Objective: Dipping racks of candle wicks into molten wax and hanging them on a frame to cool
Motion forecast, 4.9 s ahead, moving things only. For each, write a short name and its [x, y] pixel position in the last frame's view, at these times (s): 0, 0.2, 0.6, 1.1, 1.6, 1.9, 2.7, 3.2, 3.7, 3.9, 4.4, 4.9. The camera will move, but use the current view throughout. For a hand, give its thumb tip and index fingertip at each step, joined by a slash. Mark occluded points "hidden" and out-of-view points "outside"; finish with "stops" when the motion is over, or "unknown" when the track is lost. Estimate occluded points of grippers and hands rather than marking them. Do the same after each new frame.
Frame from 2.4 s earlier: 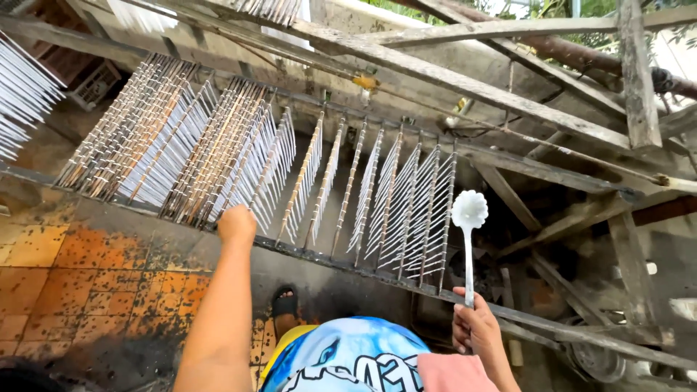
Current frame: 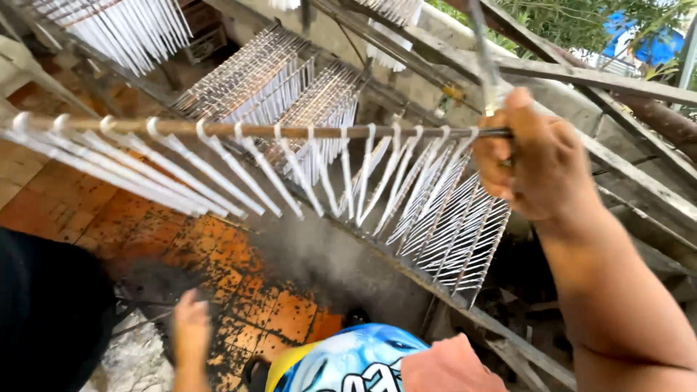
wooden rod with hanging white wicks: [256, 131] [330, 67] [426, 30] [395, 62] [371, 86] [367, 92] [236, 109] outside outside outside outside outside
wax-coated metal ladle: [482, 46] [572, 24] hidden hidden hidden hidden outside [169, 42] outside outside outside outside
left hand: [202, 303]/[192, 290] [283, 268]/[273, 248] [315, 227]/[309, 200] [319, 197]/[306, 175] [323, 206]/[306, 188] [329, 230]/[325, 222] [305, 221]/[304, 209] [192, 232]/[183, 234] [111, 375]/[122, 375] outside outside outside
right hand: [515, 95]/[497, 138] [593, 65]/[582, 120] [609, 107]/[590, 109] unknown

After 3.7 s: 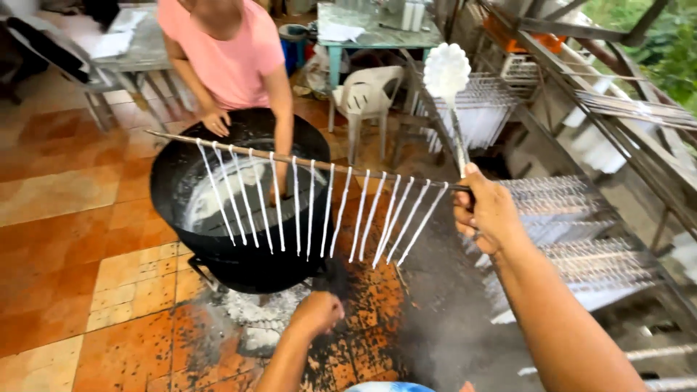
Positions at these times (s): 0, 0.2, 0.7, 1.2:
wooden rod with hanging white wicks: [310, 163] [309, 155] [313, 135] [288, 132]
wax-coated metal ladle: [453, 114] [437, 102] [409, 70] [357, 51]
left hand: [340, 307]/[341, 313] [258, 246]/[262, 242] [241, 135]/[247, 131] [265, 148]/[256, 146]
right hand: [469, 168]/[469, 196] [457, 145]/[458, 172] [435, 106]/[437, 127] [387, 85]/[392, 105]

